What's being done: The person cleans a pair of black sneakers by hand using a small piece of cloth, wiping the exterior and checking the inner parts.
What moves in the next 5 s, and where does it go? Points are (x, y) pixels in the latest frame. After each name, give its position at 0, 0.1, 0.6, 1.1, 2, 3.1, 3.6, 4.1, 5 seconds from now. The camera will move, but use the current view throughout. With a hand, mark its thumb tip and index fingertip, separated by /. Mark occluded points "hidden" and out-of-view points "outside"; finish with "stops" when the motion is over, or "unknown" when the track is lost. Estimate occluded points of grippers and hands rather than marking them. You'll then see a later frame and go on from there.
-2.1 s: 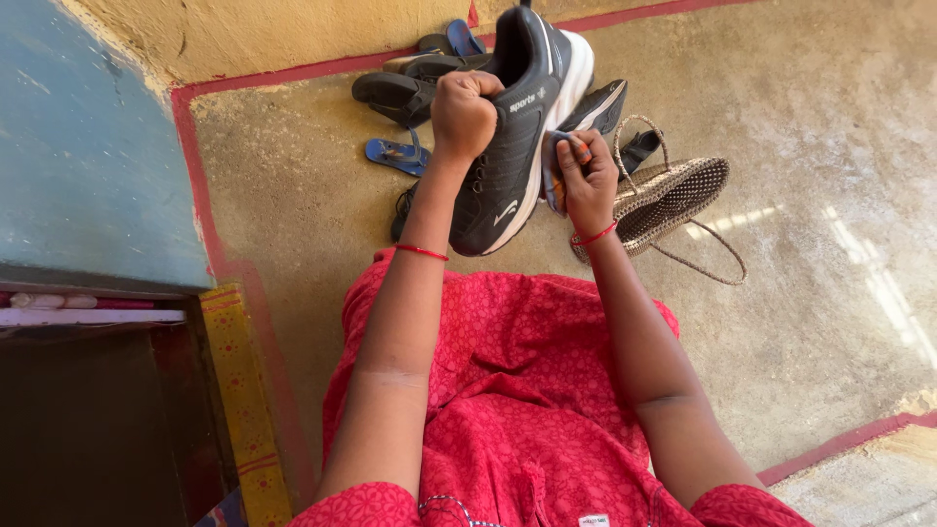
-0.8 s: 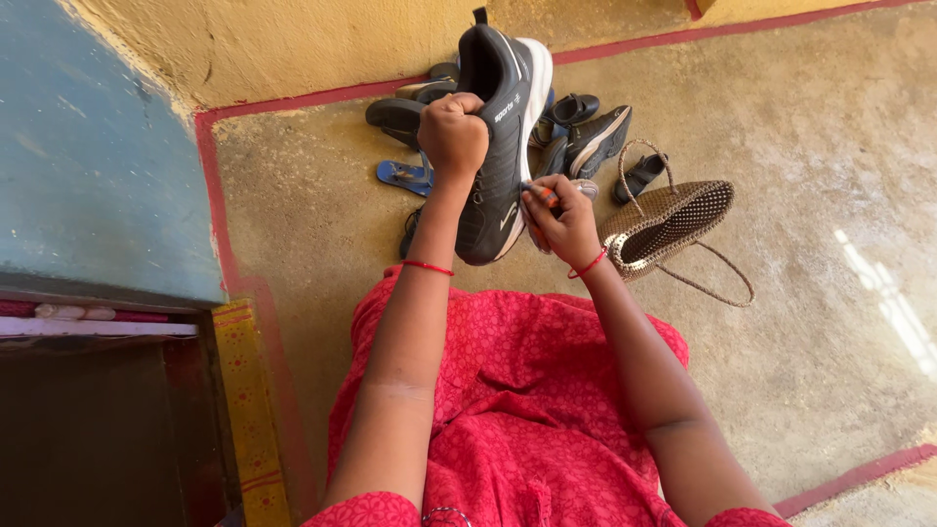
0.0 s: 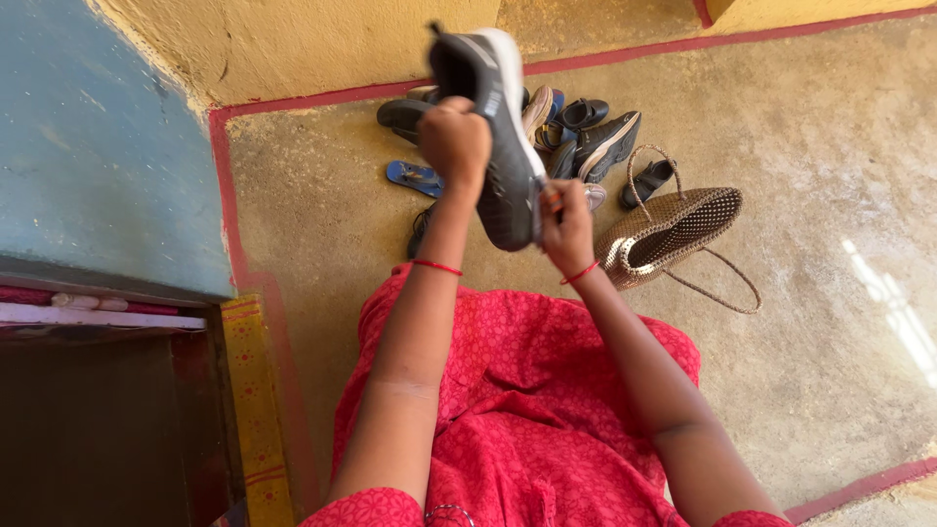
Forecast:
black sneaker with white sole: (498, 139) (527, 153) (493, 131) (550, 139) (567, 173) (557, 163) (559, 177) (552, 166) (556, 160)
small orange and blue cloth: (545, 205) (565, 194) (528, 215) (640, 173) (681, 153) (615, 159) (666, 159) (635, 170) (630, 166)
left hand: (464, 122)/(480, 113) (497, 130)/(513, 123) (461, 113)/(473, 103) (536, 127)/(525, 113) (578, 152)/(546, 149) (530, 125)/(530, 153) (538, 138)/(533, 160) (531, 130)/(524, 155) (530, 127)/(530, 152)
right hand: (543, 195)/(548, 190) (564, 184)/(570, 180) (526, 217)/(535, 204) (607, 165)/(646, 137) (671, 152)/(666, 151) (621, 180)/(622, 147) (655, 160)/(662, 157) (630, 170)/(635, 166) (622, 177)/(629, 162)

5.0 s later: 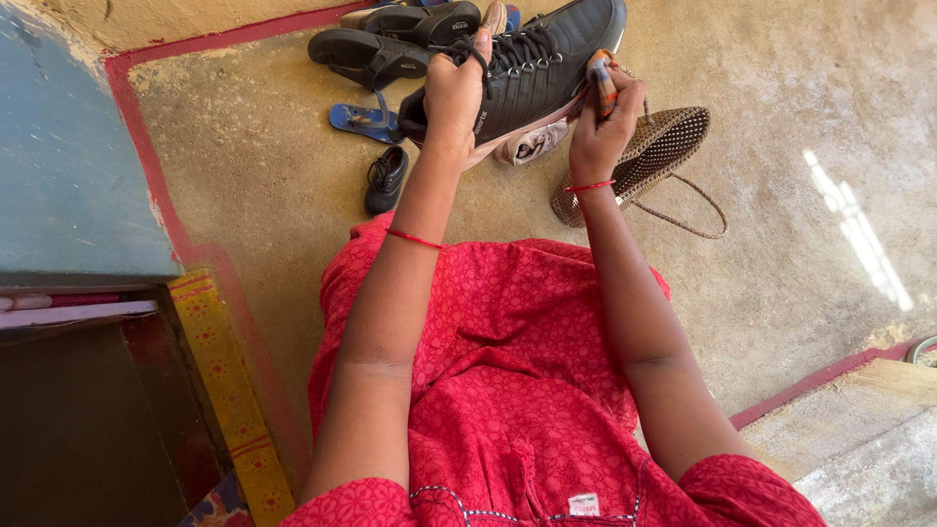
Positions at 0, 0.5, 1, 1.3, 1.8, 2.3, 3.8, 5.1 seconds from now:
black sneaker with white sole: (518, 76) (522, 68) (495, 51) (468, 50) (524, 67) (497, 59) (465, 45) (544, 121)
small orange and blue cloth: (603, 82) (569, 97) (513, 119) (499, 127) (551, 105) (515, 131) (566, 115) hidden
left hand: (486, 34)/(487, 65) (465, 31)/(489, 47) (421, 19)/(451, 22) (399, 15)/(431, 12) (461, 37)/(484, 53) (431, 31)/(458, 37) (406, 32)/(432, 19) (505, 42)/(513, 60)
right hand: (593, 96)/(603, 78) (562, 106)/(572, 89) (510, 126)/(520, 106) (499, 137)/(506, 116) (543, 107)/(559, 93) (514, 132)/(523, 118) (541, 110)/(556, 103) (586, 110)/(576, 89)

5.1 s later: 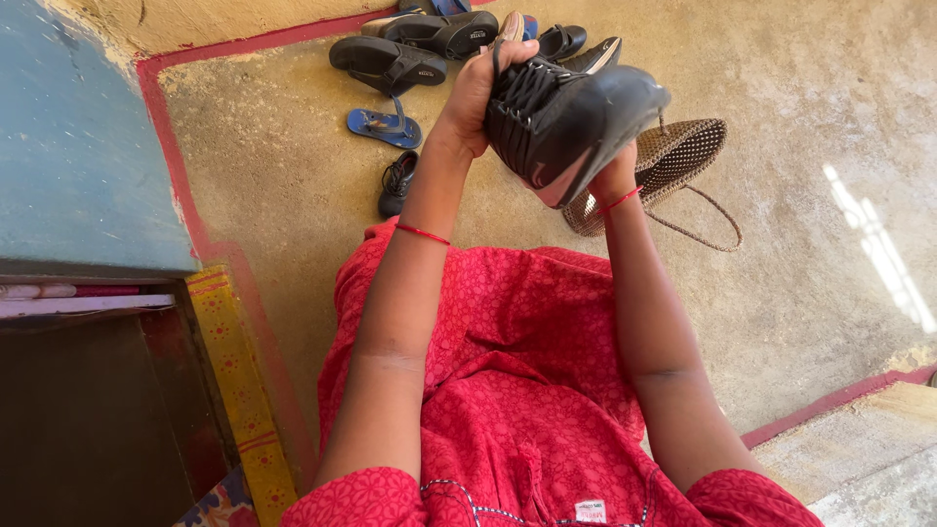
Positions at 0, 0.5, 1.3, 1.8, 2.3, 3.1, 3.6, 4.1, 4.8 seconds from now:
black sneaker with white sole: (564, 124) (555, 146) (524, 138) (514, 140) (490, 107) (506, 71) (519, 105) (531, 104) (538, 87)
small orange and blue cloth: hidden hidden (574, 105) (561, 115) (573, 108) (542, 105) (567, 97) (590, 87) (547, 96)
left hand: (527, 46)/(534, 63) (537, 59)/(538, 82) (520, 54)/(492, 72) (544, 77)/(510, 87) (498, 38)/(471, 54) (467, 19)/(464, 63) (524, 52)/(504, 73) (512, 49)/(502, 81) (497, 45)/(502, 61)
right hand: (607, 115)/(597, 94) (571, 119)/(558, 110) (581, 116)/(563, 106) (559, 125)/(540, 113) (569, 111)/(563, 101) (539, 122)/(543, 93) (577, 119)/(575, 76) (602, 112)/(597, 66) (550, 116)/(547, 90)

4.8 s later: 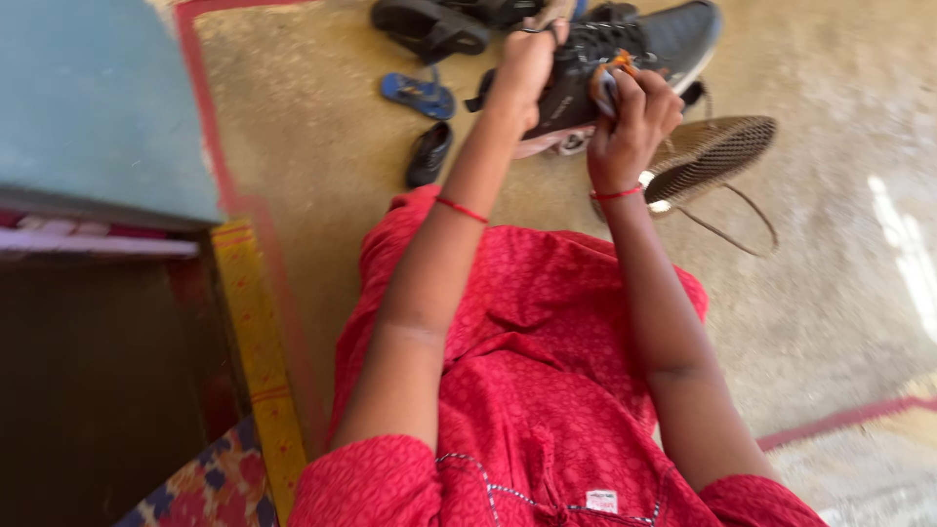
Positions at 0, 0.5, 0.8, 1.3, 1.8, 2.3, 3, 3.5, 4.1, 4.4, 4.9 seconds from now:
black sneaker with white sole: (597, 73) (613, 54) (614, 64) (615, 70) (591, 54) (595, 89) (593, 71) (588, 84) (590, 67) (595, 79) (584, 77)
small orange and blue cloth: (611, 83) (594, 94) (590, 87) (609, 82) (573, 99) (625, 83) (577, 114) (623, 85) (583, 114) (617, 102) (618, 96)
left hand: (563, 22)/(565, 40) (550, 12)/(562, 30) (549, 20)/(561, 34) (561, 24)/(573, 40) (534, 10)/(550, 33) (575, 34)/(571, 70) (553, 19)/(561, 55) (564, 32)/(570, 54) (543, 13)/(554, 39) (564, 23)/(566, 59) (557, 22)/(552, 64)
right hand: (608, 106)/(613, 77) (593, 113)/(595, 97) (576, 107)/(591, 77) (607, 101)/(617, 70) (576, 119)/(572, 93) (631, 100)/(634, 72) (583, 115)/(578, 114) (634, 101)/(620, 75) (592, 116)/(583, 105) (639, 101)/(633, 84) (607, 113)/(626, 87)

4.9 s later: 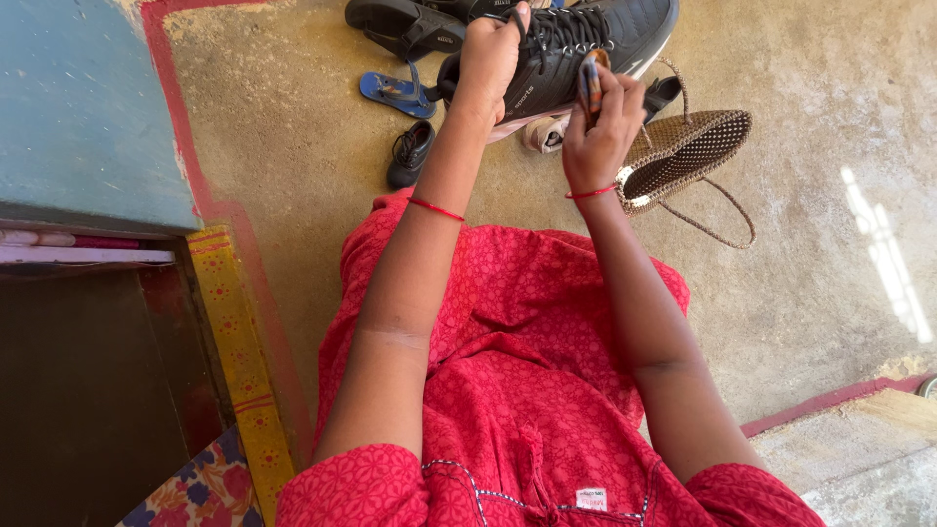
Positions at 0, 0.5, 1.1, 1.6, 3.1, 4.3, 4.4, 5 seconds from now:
black sneaker with white sole: (556, 62) (553, 44) (566, 49) (562, 58) (577, 71) (564, 59) (566, 72) (552, 68)
small orange and blue cloth: (591, 81) (559, 106) (621, 87) (610, 79) (648, 78) (619, 93) (649, 93) (632, 99)
left hand: (526, 5)/(524, 49) outside/(508, 11) outside/(513, 42) (541, 1)/(529, 43) (550, 14)/(538, 49) (527, 5)/(524, 43) (540, 10)/(527, 48) (567, 19)/(532, 27)
right hand: (581, 98)/(599, 72) (554, 115)/(565, 95) (616, 79)/(623, 64) (611, 78)/(621, 59) (641, 74)/(650, 68) (623, 85)/(626, 77) (660, 81)/(661, 78) (642, 87)/(640, 80)

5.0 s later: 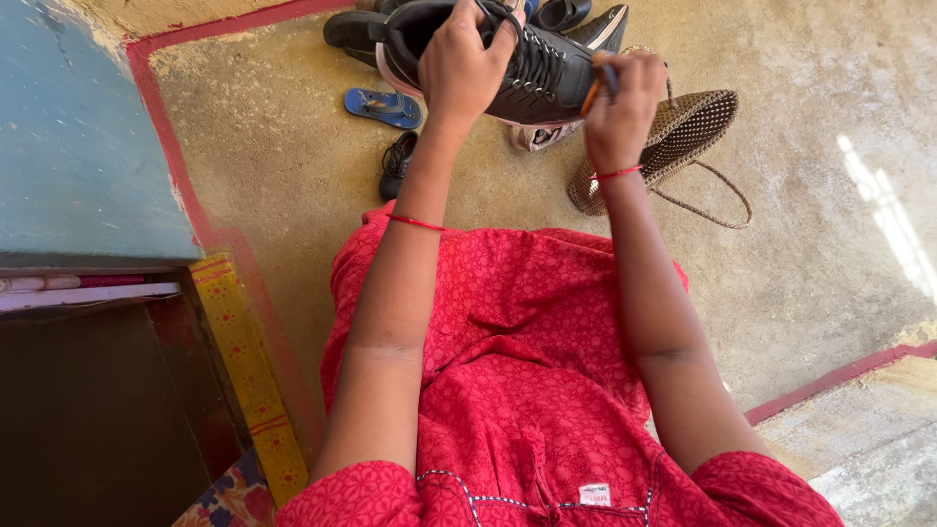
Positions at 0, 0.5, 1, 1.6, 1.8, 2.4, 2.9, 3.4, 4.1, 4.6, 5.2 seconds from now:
black sneaker with white sole: (512, 67) (502, 74) (506, 83) (478, 79) (501, 88) (496, 150) (477, 130) (508, 45) outside outside outside
small orange and blue cloth: (600, 86) (609, 87) (566, 72) (514, 121) (571, 85) (582, 60) (570, 94) (603, 69) (573, 80) (530, 95) (523, 84)
left hand: (519, 18)/(488, 31) (538, 49)/(493, 36) (518, 67)/(516, 49) (501, 33)/(468, 17) (511, 86)/(486, 59) (526, 162)/(527, 133) (489, 125)/(498, 117) outside (512, 25)/outside (500, 2)/outside outside
right hand: (609, 73)/(605, 66) (619, 88)/(614, 66) (575, 79)/(582, 68) (529, 135)/(515, 125) (584, 95)/(575, 73) (566, 97)/(586, 59) (565, 111)/(578, 103) (591, 75)/(600, 75) (572, 59)/(552, 64) (529, 52)/(504, 38) (537, 23)/(505, 26)

